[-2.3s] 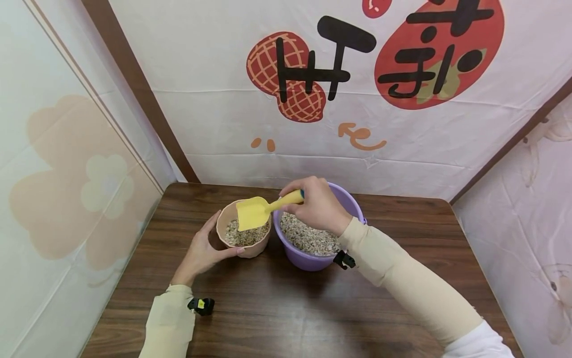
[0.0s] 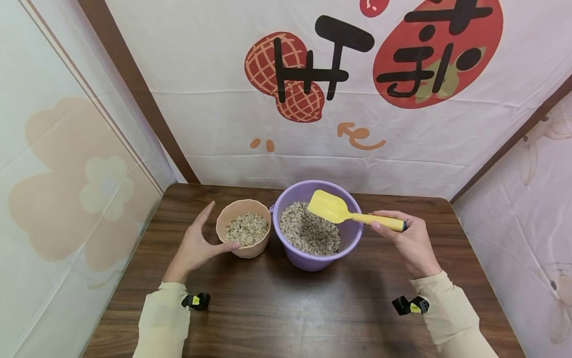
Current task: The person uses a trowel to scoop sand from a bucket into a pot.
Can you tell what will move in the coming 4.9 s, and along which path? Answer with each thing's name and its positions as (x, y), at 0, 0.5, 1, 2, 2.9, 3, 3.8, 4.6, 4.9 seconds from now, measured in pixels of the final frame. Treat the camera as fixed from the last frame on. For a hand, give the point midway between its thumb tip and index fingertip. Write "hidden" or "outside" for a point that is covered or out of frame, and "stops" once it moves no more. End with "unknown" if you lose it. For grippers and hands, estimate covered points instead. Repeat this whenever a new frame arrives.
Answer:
yellow plastic trowel: (349, 216) (349, 217) (348, 218) (355, 225) (333, 230) (332, 230) (323, 217) (347, 218) (349, 217)
left hand: (216, 222) (258, 218) (274, 219) (275, 219) unknown
right hand: (361, 218) (361, 218) (360, 219) (357, 222) (332, 225) (331, 225) (332, 215) (358, 219) (361, 219)

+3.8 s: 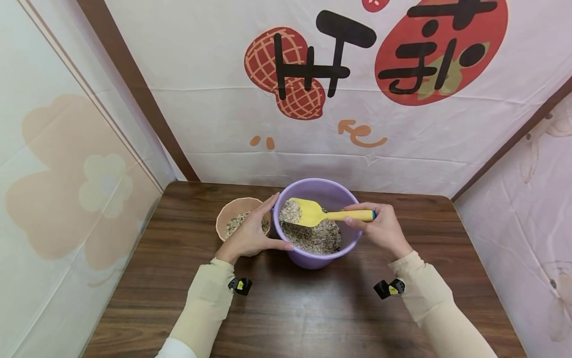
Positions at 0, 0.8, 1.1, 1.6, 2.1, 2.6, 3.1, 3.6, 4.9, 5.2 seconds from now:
yellow plastic trowel: (324, 216) (348, 217) (350, 216) (351, 216) (350, 216) (349, 217) (348, 217) (321, 209) (282, 199) (285, 199)
left hand: (275, 218) (276, 218) (275, 218) (257, 212) (218, 216) (219, 224) unknown
right hand: (332, 214) (359, 218) (362, 218) (362, 217) (362, 218) (362, 219) (360, 219) (332, 209) (283, 194) (284, 194)

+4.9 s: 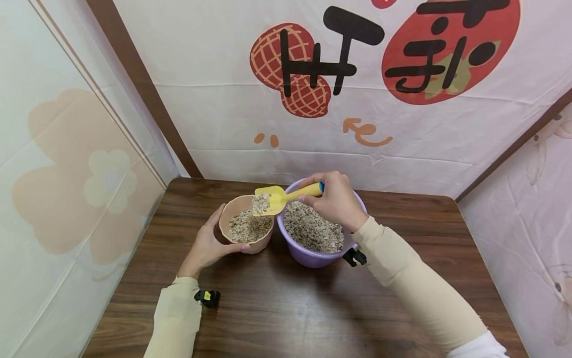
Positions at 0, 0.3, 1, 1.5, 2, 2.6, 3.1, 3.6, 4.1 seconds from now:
yellow plastic trowel: (286, 198) (289, 198) (280, 196) (286, 191) (320, 190) (352, 215) (355, 213) (353, 216) (353, 218)
right hand: (286, 193) (287, 193) (275, 195) (288, 190) (332, 190) (363, 215) stops

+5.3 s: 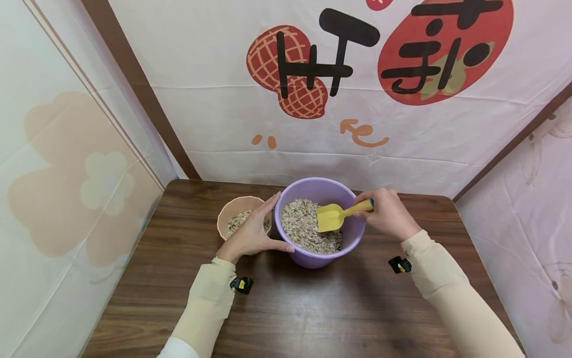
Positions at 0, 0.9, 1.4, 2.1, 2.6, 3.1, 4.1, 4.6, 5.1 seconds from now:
yellow plastic trowel: (343, 214) (323, 215) (327, 214) (344, 218) (344, 216) (344, 216) (323, 206) (279, 200) (271, 193)
right hand: (343, 210) (325, 210) (335, 212) (355, 217) (356, 217) (356, 217) (334, 206) (283, 195) (269, 189)

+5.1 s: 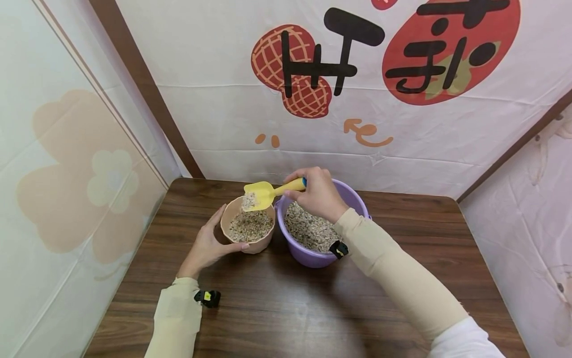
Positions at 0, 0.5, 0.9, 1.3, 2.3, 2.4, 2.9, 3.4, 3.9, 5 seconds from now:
yellow plastic trowel: (274, 192) (284, 191) (288, 191) (303, 187) (378, 203) (386, 205) (414, 223) (413, 240) (403, 248) (399, 243)
right hand: (272, 188) (279, 189) (286, 189) (314, 187) (392, 209) (400, 212) (426, 233) (421, 248) (409, 253) (403, 247)

